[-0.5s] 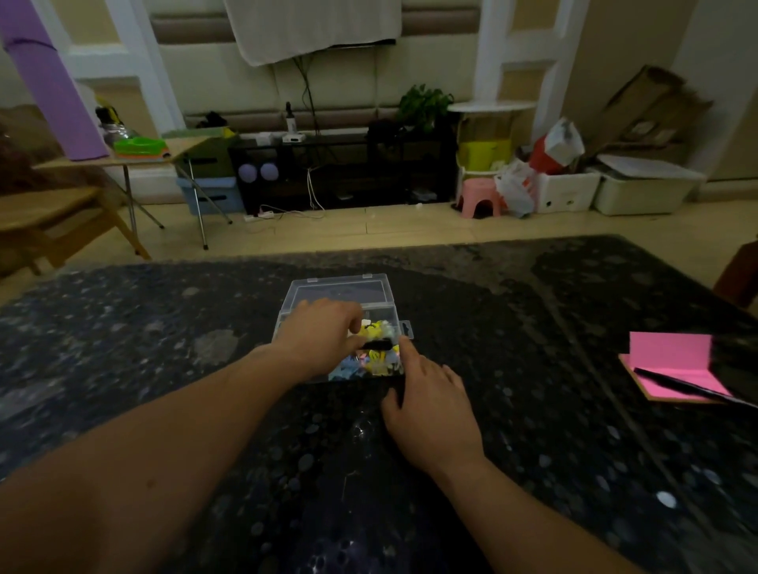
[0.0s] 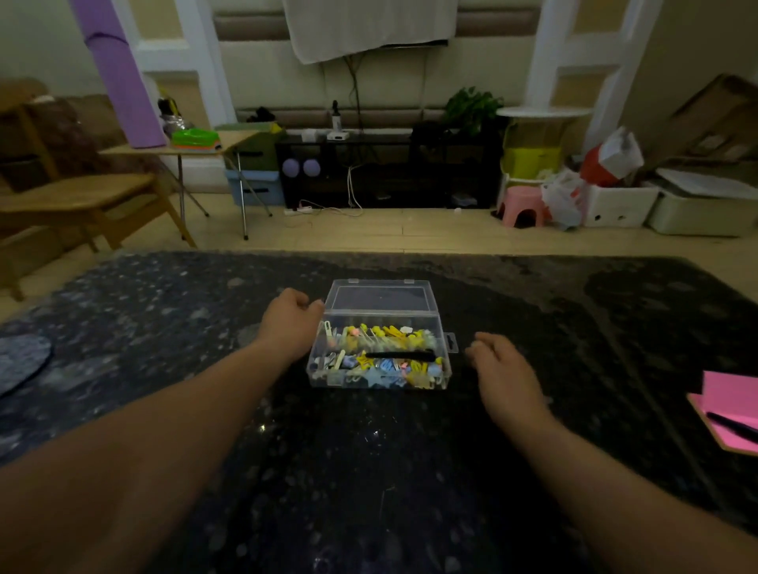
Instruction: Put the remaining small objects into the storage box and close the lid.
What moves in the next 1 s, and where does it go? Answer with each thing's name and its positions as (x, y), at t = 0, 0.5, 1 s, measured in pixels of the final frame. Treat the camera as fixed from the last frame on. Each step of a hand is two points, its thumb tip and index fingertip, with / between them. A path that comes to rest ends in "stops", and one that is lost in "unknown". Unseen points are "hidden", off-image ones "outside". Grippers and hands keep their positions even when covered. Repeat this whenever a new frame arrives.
left hand: (318, 301)/(311, 309) (329, 316)/(341, 308) (332, 344)/(336, 329)
right hand: (476, 345)/(475, 335) (432, 317)/(424, 312) (435, 345)/(433, 331)

